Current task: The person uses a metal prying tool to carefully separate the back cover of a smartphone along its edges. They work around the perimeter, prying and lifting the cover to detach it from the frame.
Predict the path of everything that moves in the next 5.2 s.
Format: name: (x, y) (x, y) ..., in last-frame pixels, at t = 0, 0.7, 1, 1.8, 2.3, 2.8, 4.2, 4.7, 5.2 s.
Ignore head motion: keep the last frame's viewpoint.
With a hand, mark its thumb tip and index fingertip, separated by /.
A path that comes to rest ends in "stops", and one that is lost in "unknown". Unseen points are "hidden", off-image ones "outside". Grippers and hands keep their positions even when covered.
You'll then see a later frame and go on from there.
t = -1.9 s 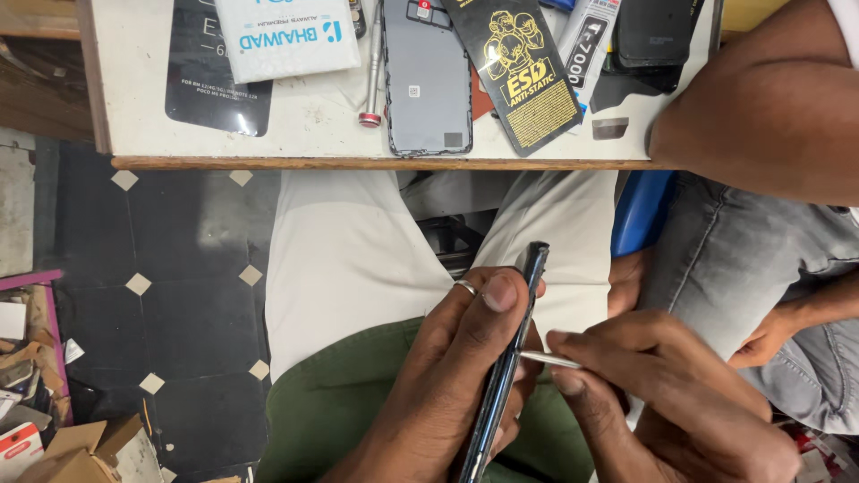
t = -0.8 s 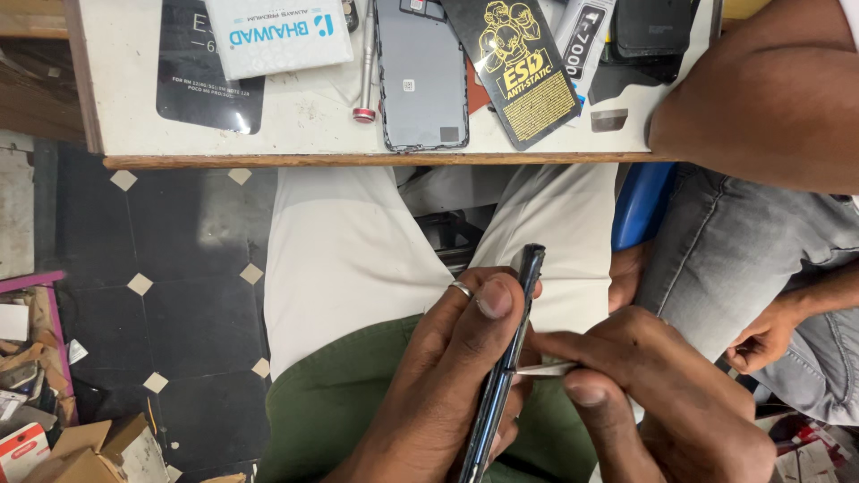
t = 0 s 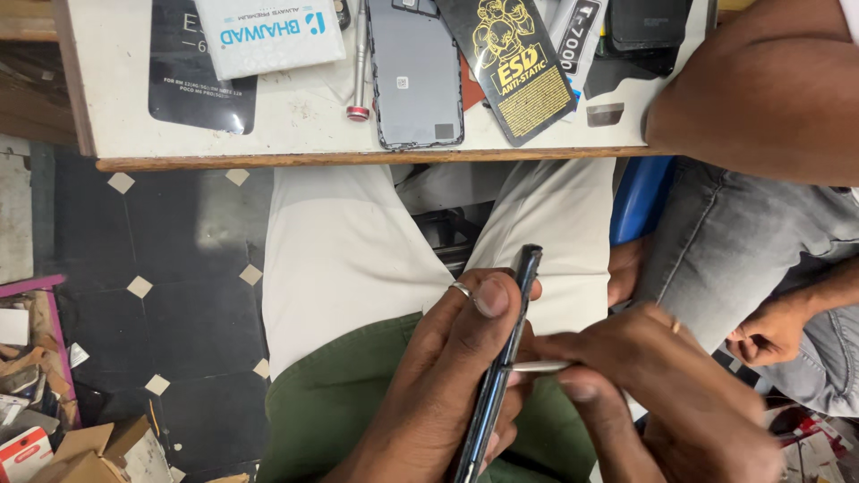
dark blue smartphone body: (494, 377) (485, 376) (492, 379) (493, 380) (497, 381) (501, 383) (505, 385) stops
left hand: (485, 285)/(531, 304) (475, 278)/(522, 306) (483, 285)/(530, 313) (483, 289)/(536, 311) (488, 283)/(534, 311) (495, 285)/(546, 311) stops
right hand: (566, 371)/(555, 336) (554, 369)/(571, 343) (558, 370)/(564, 339) (559, 374)/(561, 333) (553, 362)/(561, 320) (562, 360)/(583, 325) (576, 358)/(579, 334) (567, 361)/(589, 331) (578, 353)/(574, 336)

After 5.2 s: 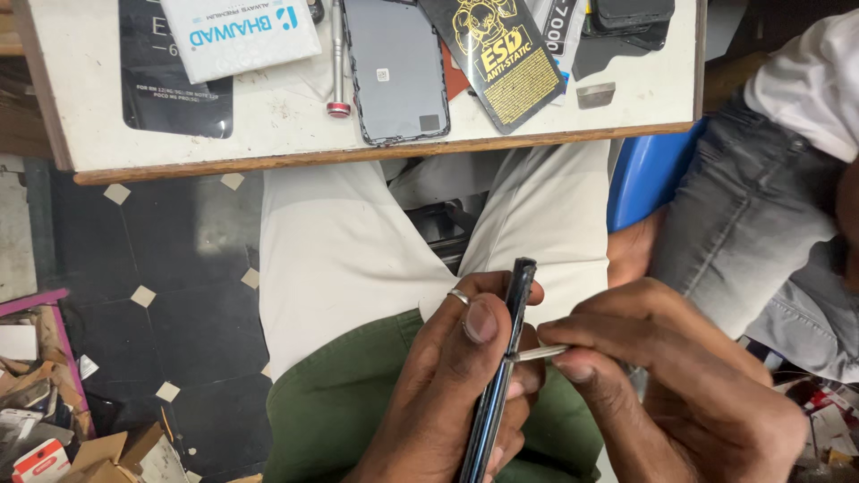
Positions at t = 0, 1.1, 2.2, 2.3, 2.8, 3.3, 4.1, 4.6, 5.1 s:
dark blue smartphone body: (495, 384) (495, 384) (528, 383) (529, 384) (527, 384) (513, 374) (519, 379) (520, 380) (515, 386)
metal tweezers: (557, 350) (563, 345) (584, 367) (586, 370) (579, 364) (583, 352) (582, 356) (581, 360) (611, 365)
left hand: (469, 293)/(535, 304) (477, 294)/(539, 305) (585, 420)/(548, 302) (591, 419)/(550, 300) (577, 426)/(544, 307) (566, 399)/(548, 302) (555, 411)/(552, 308) (550, 418)/(546, 317) (547, 435)/(552, 337)
right hand: (564, 349)/(559, 331) (576, 341)/(580, 311) (573, 381)/(575, 351) (569, 386)/(577, 357) (586, 378)/(586, 353) (572, 349)/(584, 328) (578, 359)/(596, 336) (589, 365)/(573, 342) (586, 362)/(594, 332)

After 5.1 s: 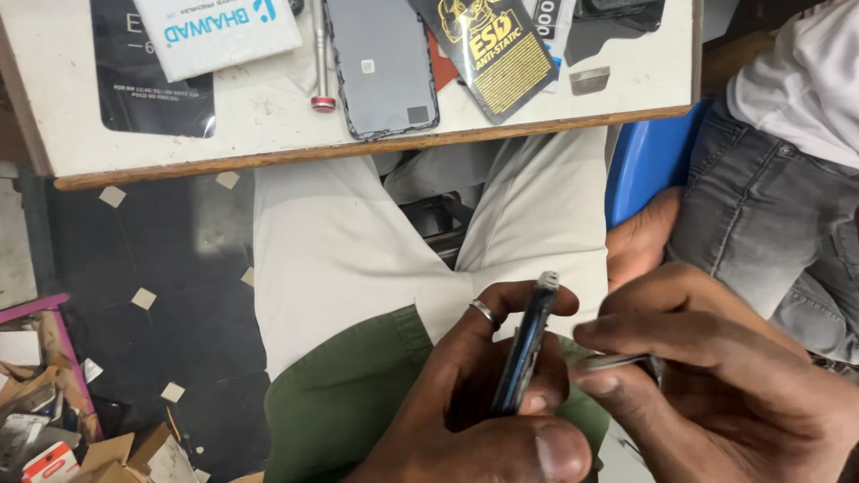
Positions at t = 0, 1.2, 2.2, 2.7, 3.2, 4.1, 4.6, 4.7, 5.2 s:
dark blue smartphone body: (514, 384) (510, 397) (514, 397) (505, 393) (500, 382) (494, 373) stops
metal tweezers: (612, 361) (574, 339) (528, 348) (515, 334) (521, 354) (501, 316) (502, 328) (501, 327) (526, 354)
left hand: (546, 436)/(553, 332) (437, 316)/(522, 321) (437, 331)/(493, 323) (468, 320)/(549, 308) (426, 316)/(517, 298) (412, 302)/(521, 266) (417, 312)/(525, 282) (420, 311)/(531, 281) (428, 305)/(540, 283)
right hand: (586, 358)/(594, 327) (583, 352)/(593, 330) (552, 344)/(575, 351) (536, 374)/(540, 341) (510, 367)/(534, 332) (522, 335)/(527, 320) (532, 336)/(536, 323) (535, 334)/(541, 326) (546, 343)/(545, 328)

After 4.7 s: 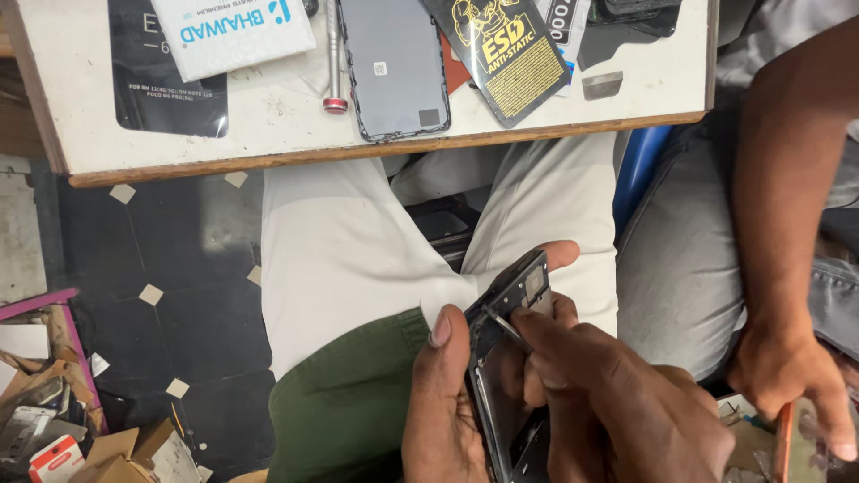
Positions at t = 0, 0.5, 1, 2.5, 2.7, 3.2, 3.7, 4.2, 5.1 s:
dark blue smartphone body: (506, 384) (503, 381) (504, 385) (529, 415) (527, 413) (525, 414) (527, 418) (517, 400) (528, 410)
metal tweezers: (511, 331) (537, 359) (497, 321) hidden hidden hidden hidden (586, 340) (561, 361)
left hand: (430, 315)/(541, 285) (438, 309)/(550, 287) (446, 303)/(558, 288) (466, 302)/(582, 310) (460, 302)/(573, 311) (470, 305)/(585, 317) (463, 308)/(584, 325) (438, 292)/(579, 313) (464, 301)/(588, 347)
right hand: (546, 338)/(552, 330) (557, 348)/(556, 333) (538, 341)/(532, 306) (562, 342)/(557, 331) (560, 383)/(580, 350) (550, 388)/(559, 325) (571, 387)/(560, 350) (589, 349)/(628, 309) (566, 365)/(584, 327)

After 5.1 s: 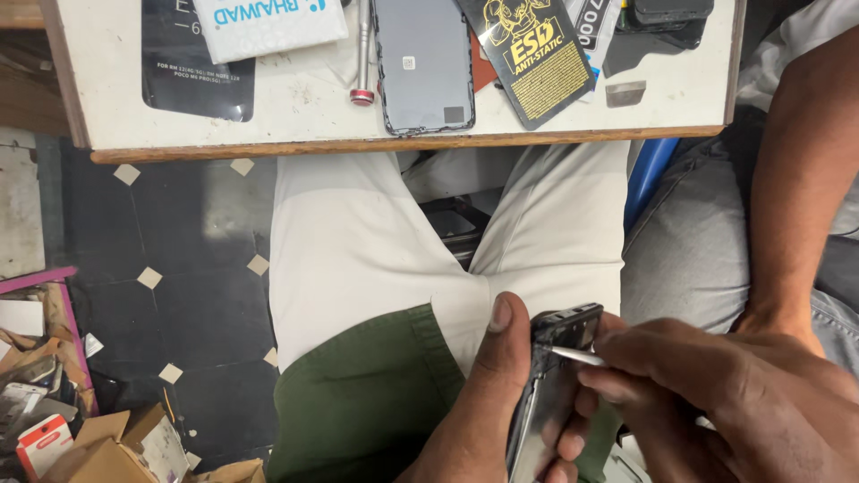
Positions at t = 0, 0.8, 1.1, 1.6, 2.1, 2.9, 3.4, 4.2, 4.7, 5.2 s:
dark blue smartphone body: (545, 407) (547, 406) (539, 402) (516, 388) (505, 383) (492, 371) (487, 369) (481, 363) (485, 368) (481, 370)
metal tweezers: (587, 357) (583, 351) (591, 367) (624, 339) hidden hidden hidden (602, 348) (576, 372) (550, 396)
left hand: (487, 296)/(605, 348) (488, 280)/(591, 379) (475, 289)/(594, 338) (446, 266)/(583, 312) (435, 256)/(572, 308) (433, 244)/(555, 289) (431, 242)/(543, 285) (435, 231)/(539, 274) (455, 233)/(536, 297) (435, 238)/(517, 295)
right hand: (590, 362)/(612, 324) (619, 363)/(596, 308) (608, 378)/(602, 344) (629, 341)/(626, 325) (697, 367)/(686, 356) (657, 356)/(656, 353) (618, 375)/(613, 351) (609, 316)/(636, 292) (533, 371)/(507, 334) (525, 429)/(505, 388)

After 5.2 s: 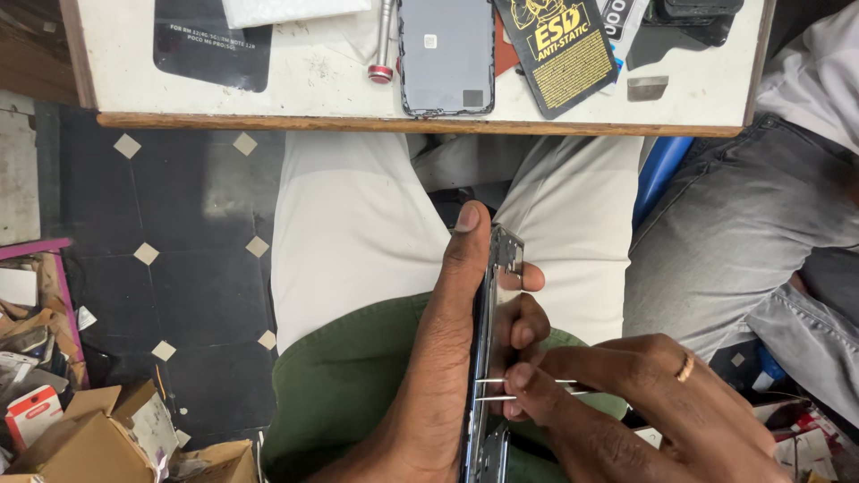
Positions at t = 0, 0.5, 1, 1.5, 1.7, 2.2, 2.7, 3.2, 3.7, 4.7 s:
metal tweezers: (564, 388) (558, 392) (564, 383) (558, 409) (565, 423) (559, 414) (570, 430) (562, 413) (572, 435) (507, 419)
left hand: (456, 219)/(531, 285) (457, 218)/(525, 285) (455, 220)/(536, 288) (439, 228)/(506, 294) (443, 229)/(515, 296) (428, 232)/(504, 290) (428, 242)/(510, 284) (415, 239)/(522, 282) (418, 230)/(517, 286) (436, 232)/(514, 288)
right hand: (534, 420)/(519, 377) (516, 410)/(521, 385) (516, 402)/(532, 384) (504, 402)/(526, 395) (513, 424)/(523, 403) (507, 439)/(516, 396) (517, 422)/(524, 403) (506, 409)/(521, 410) (527, 420)/(543, 395) (546, 420)/(542, 397)

